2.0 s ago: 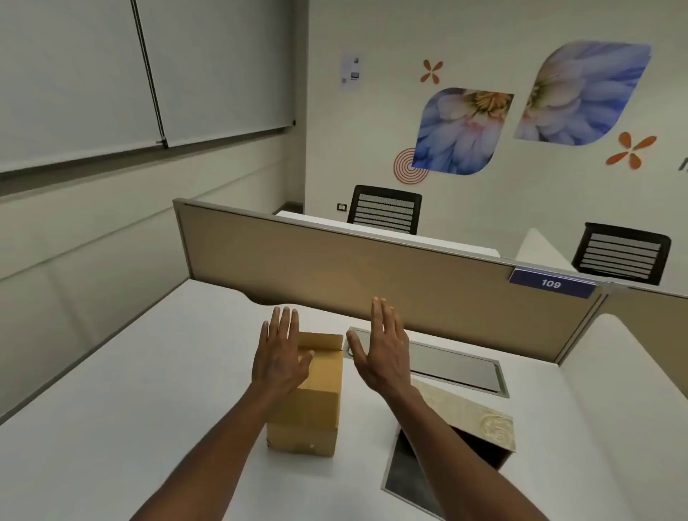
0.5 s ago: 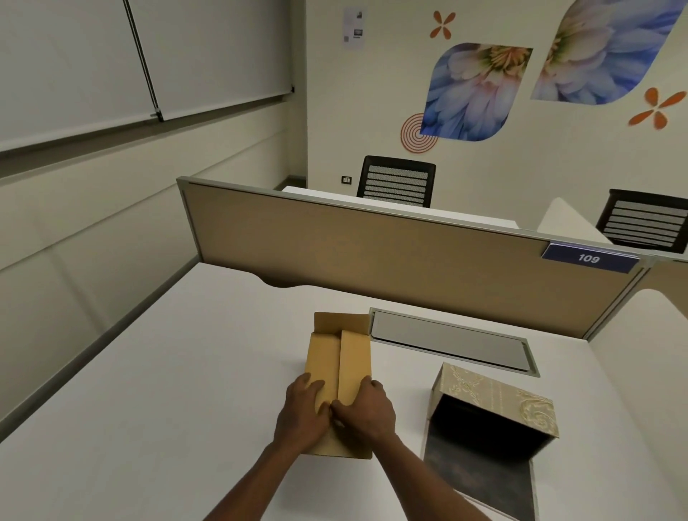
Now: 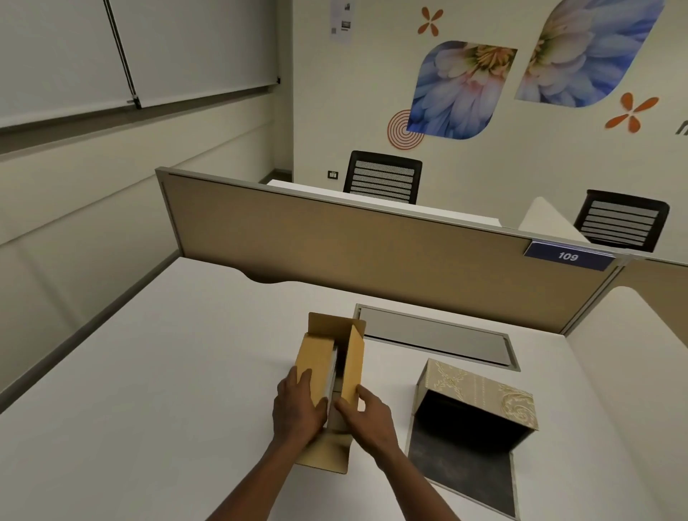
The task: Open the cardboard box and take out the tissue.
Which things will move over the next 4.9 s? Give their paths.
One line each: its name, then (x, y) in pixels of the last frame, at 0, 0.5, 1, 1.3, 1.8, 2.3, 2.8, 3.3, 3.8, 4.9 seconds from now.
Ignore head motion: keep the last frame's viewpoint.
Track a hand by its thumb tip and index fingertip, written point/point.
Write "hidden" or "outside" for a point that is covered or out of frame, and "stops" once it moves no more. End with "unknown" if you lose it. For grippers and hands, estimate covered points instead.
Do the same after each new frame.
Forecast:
stack of white tissues: (331, 376) (331, 376) (331, 376) (331, 376) (310, 375) (311, 370) (311, 368) (308, 368) (311, 369) (334, 366)
left hand: (330, 393)/(308, 367) (304, 372)/(300, 361) (266, 369)/(269, 392) (262, 387)/(255, 368) (295, 390)/(278, 368) (294, 392)/(282, 371) (291, 393)/(283, 372) (289, 394)/(278, 373) (292, 395)/(283, 373) (327, 343)/(335, 355)
right hand: (335, 394)/(357, 383) (371, 405)/(383, 382) (349, 407)/(350, 414) (344, 398)/(345, 400) (318, 362)/(334, 378) (310, 365)/(331, 382) (306, 369)/(320, 384) (305, 371)/(330, 380) (304, 380)/(323, 385) (328, 363)/(329, 363)

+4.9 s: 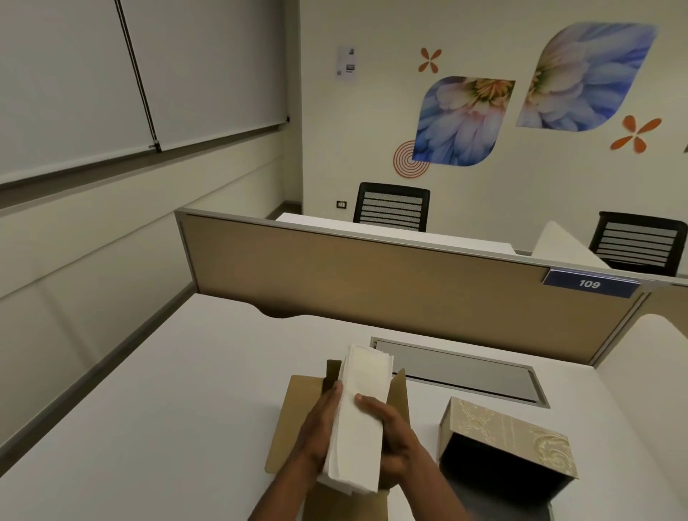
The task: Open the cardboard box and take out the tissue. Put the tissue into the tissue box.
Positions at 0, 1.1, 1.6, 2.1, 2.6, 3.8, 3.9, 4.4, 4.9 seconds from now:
stack of white tissues: (359, 419) (365, 438) (376, 436) (413, 444) (502, 491) outside outside outside outside
left hand: (347, 386)/(354, 397) (362, 387)/(360, 385) (371, 408)/(369, 410) (397, 464)/(380, 425) (469, 513)/(430, 475) outside outside outside outside
right hand: (348, 407)/(348, 405) (372, 396)/(363, 401) (378, 396)/(374, 390) (429, 403)/(418, 400) (528, 461)/(519, 459) outside outside outside outside

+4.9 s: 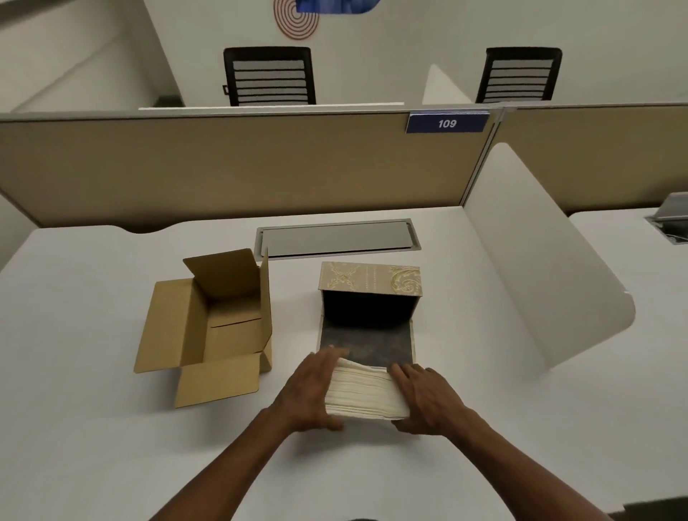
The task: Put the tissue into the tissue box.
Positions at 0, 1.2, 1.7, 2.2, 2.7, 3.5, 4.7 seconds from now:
stack of white tissues: (368, 391) (369, 394) (371, 394) (371, 360) (369, 332) (371, 329) (363, 328)
left hand: (352, 425)/(347, 352) (344, 414)/(345, 367) (338, 414)/(334, 372) (340, 345)/(330, 342) (346, 327)/(326, 309) (351, 324)/(346, 305) (353, 334)/(347, 306)
right hand: (391, 420)/(388, 370) (392, 422)/(394, 374) (409, 427)/(409, 378) (409, 363)/(403, 358) (404, 310)/(407, 326) (400, 323)/(406, 318) (372, 331)/(375, 308)

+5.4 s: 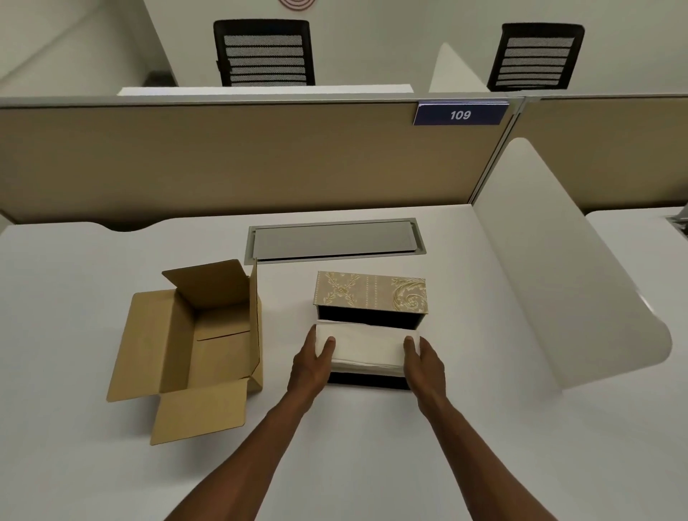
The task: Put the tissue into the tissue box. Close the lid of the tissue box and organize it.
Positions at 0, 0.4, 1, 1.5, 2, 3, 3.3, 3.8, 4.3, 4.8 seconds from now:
stack of white tissues: (365, 348) (366, 349) (367, 347) (372, 349) (372, 348) (375, 367) (380, 368) (371, 366) hidden hidden
beige patterned tissue box: (370, 304) (370, 304) (370, 304) (370, 304) (369, 301) (371, 331) (370, 333) (371, 335) (370, 339) (369, 342)
left hand: (329, 337)/(314, 325) (326, 339)/(314, 331) (326, 338)/(317, 329) (361, 356)/(348, 320) (368, 368)/(357, 330) (369, 376)/(355, 352) (366, 388)/(359, 353) (320, 393)/(330, 377) (374, 426)/(362, 395) (352, 420)/(337, 397)
right hand: (412, 338)/(417, 337) (409, 340)/(411, 340) (411, 341)/(420, 340) (423, 321)/(441, 309) (365, 302)/(382, 272) (345, 335)/(364, 319) (346, 340)/(363, 320) (347, 339)/(354, 310) (345, 362)/(348, 317) (352, 374)/(366, 340)

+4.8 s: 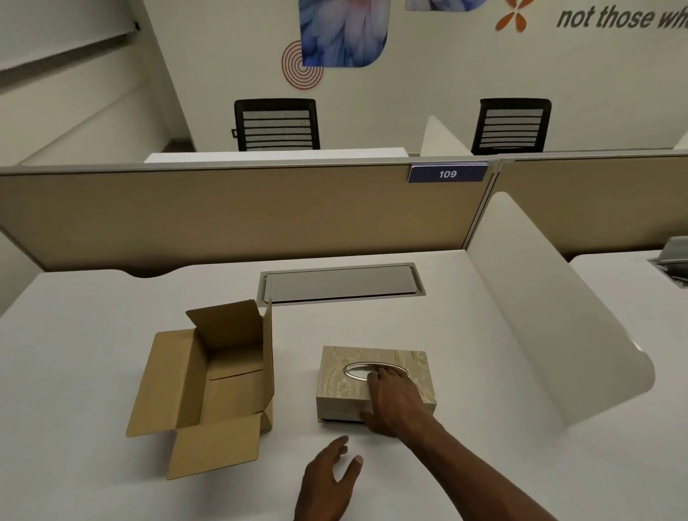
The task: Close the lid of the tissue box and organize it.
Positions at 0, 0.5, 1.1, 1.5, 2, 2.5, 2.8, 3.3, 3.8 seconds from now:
left hand: (362, 456)/(346, 434) (335, 409)/(312, 391) (337, 385)/(326, 384) (337, 388)/(327, 385) (337, 392)/(326, 388) (337, 393)/(326, 389) (337, 393)/(326, 389) (339, 396)/(329, 393) (342, 397)/(331, 391)
right hand: (361, 409)/(373, 375) (370, 413)/(379, 387) (382, 394)/(415, 367) (415, 395)/(418, 392) (415, 396)/(417, 392) (414, 400)/(414, 395) (415, 399)/(413, 394) (416, 393)/(413, 389) (418, 391)/(415, 388)

